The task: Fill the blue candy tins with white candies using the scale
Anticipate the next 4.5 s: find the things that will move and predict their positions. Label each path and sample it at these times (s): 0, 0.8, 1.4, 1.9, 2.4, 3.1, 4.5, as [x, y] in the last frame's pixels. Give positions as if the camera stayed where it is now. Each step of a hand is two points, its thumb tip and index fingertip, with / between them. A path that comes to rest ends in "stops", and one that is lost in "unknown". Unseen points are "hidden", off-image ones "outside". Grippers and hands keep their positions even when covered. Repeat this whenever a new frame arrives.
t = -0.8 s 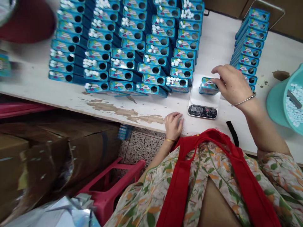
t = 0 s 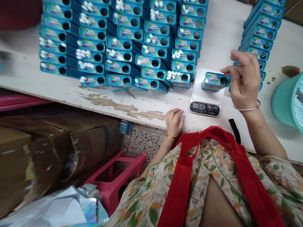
left hand: [183, 115]/[183, 111] [184, 116]/[183, 112] [184, 115]/[183, 111] [184, 116]/[184, 112] [184, 116]/[183, 112] [184, 116]/[184, 112] [235, 96]/[235, 83]

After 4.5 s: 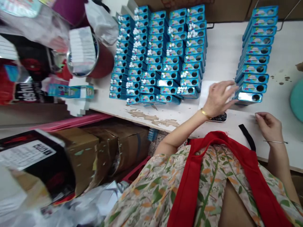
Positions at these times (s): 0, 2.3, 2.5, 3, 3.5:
blue candy tin: [187, 91] [187, 91] [187, 91] [187, 91] [222, 92]
left hand: [235, 100]/[235, 88] [194, 115]/[195, 116] [194, 116]/[195, 117] [201, 113]/[200, 104] [224, 107]/[222, 89]

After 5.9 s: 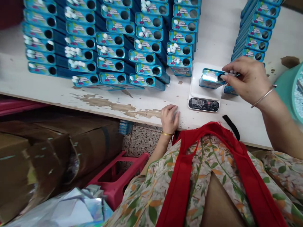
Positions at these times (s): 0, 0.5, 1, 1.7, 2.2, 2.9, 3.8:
blue candy tin: [213, 78] [213, 78] [213, 78] [213, 78] [213, 78] [213, 78] [227, 91]
left hand: [178, 112]/[177, 107] [178, 112]/[178, 107] [178, 112]/[177, 107] [178, 112]/[177, 107] [195, 88]/[193, 76] [200, 79]/[200, 54] [228, 99]/[229, 82]
right hand: [222, 78]/[220, 74] [243, 69]/[243, 65] [236, 83]/[236, 80] [222, 69]/[223, 66] [242, 105]/[237, 105] [240, 108]/[235, 108] [240, 107]/[236, 108]

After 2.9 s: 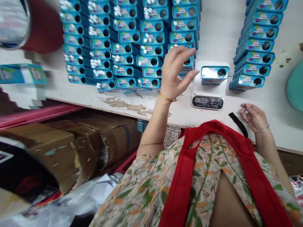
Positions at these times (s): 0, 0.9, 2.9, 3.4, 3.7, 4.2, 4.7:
blue candy tin: [214, 74] [228, 87] [259, 95] stops
white digital scale: [209, 89] [209, 89] [209, 89] [209, 89] [209, 89] [213, 88] [211, 100]
left hand: [197, 77]/[196, 51] [228, 95]/[230, 78] unknown
right hand: [246, 105]/[242, 106] [246, 104]/[243, 106] [246, 112]/[245, 110] [250, 110]/[252, 109] [252, 107]/[251, 107] [234, 103]/[234, 98] [222, 114]/[222, 106]

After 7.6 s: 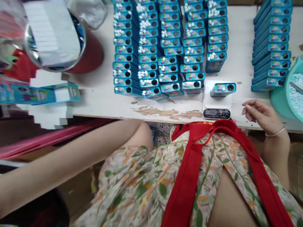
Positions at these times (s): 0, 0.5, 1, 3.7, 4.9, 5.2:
blue candy tin: [224, 89] [223, 90] [227, 89] [236, 81] stops
right hand: [246, 107]/[244, 107] [227, 80]/[232, 84] [233, 113]/[233, 109] [293, 86]/[293, 83] [255, 79]/[255, 77] [245, 81]/[243, 79]

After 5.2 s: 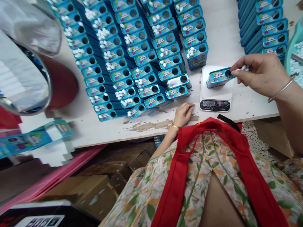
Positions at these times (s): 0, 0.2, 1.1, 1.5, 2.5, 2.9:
blue candy tin: [221, 77] [221, 77] outside outside stops
blue candy tin: [196, 52] [196, 52] [196, 52] [196, 52] [232, 74] [228, 73]
left hand: [193, 107]/[195, 108] [193, 108]/[195, 108] outside outside [235, 74]/[231, 74] [199, 107]/[200, 106]
right hand: [232, 74]/[229, 72] [231, 72]/[227, 71] [241, 95]/[239, 96] [241, 95]/[238, 97] [245, 102]/[240, 100] [246, 88]/[245, 86]

